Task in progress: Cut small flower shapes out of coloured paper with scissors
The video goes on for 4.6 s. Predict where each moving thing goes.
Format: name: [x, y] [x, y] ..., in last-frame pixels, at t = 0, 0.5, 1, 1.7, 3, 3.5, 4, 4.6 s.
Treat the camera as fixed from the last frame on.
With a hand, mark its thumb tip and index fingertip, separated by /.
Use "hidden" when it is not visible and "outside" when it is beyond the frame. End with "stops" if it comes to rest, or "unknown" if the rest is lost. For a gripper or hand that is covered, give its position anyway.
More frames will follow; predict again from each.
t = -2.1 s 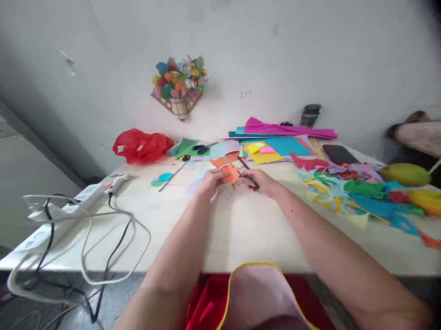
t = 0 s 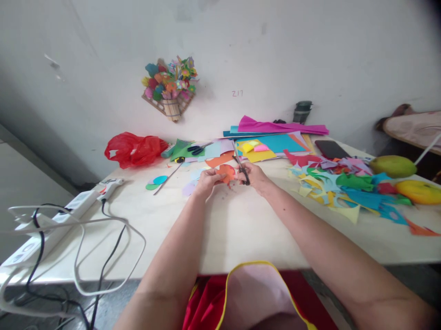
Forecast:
orange paper flower cutout: [226, 173] [216, 173] stops
black-handled scissors: [242, 168] [245, 174] [242, 178] stops
left hand: [228, 176]/[224, 176] [221, 170]/[217, 171] stops
right hand: [230, 176]/[237, 169] [236, 174]/[241, 178] [231, 180]/[238, 183] [230, 178]/[238, 183] [230, 177]/[236, 182] [230, 179]/[239, 184] stops

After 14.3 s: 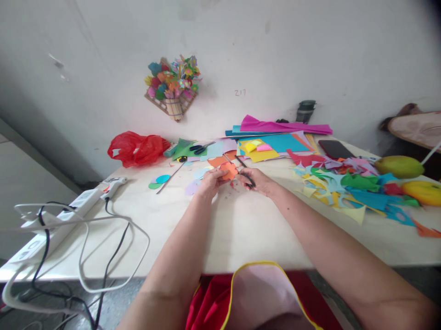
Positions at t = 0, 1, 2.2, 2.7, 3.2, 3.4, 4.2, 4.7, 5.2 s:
black-handled scissors: [244, 176] [243, 177] [246, 166] [246, 166] [246, 166] [248, 170] [247, 186] stops
left hand: [229, 171]/[225, 172] [226, 172]/[220, 174] [232, 179]/[225, 180] [233, 180]/[226, 181] [233, 180]/[227, 181] [231, 175]/[226, 177] [230, 170]/[227, 172] [234, 172]/[230, 175] [235, 172]/[230, 176]
right hand: [231, 178]/[238, 178] [229, 181]/[237, 179] [236, 176]/[241, 168] [236, 175]/[240, 168] [234, 175]/[240, 169] [240, 178]/[248, 173] [235, 176]/[234, 176] [229, 174]/[240, 177] [230, 173]/[242, 178]

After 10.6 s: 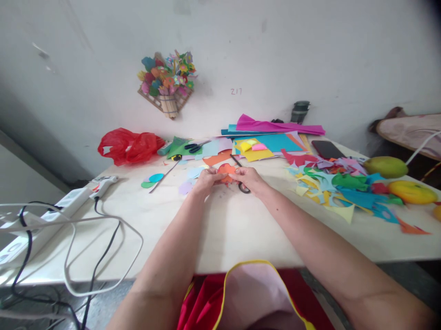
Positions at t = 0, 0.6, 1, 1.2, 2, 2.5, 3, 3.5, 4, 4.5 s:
right hand: [227, 175]/[234, 178] [231, 162]/[232, 173] [227, 174]/[230, 177] [228, 177]/[235, 178] [231, 174]/[233, 175] [231, 173]/[235, 175] [231, 172]/[235, 174] [238, 167]/[239, 172] [244, 185]/[244, 182] [249, 181]/[245, 179]

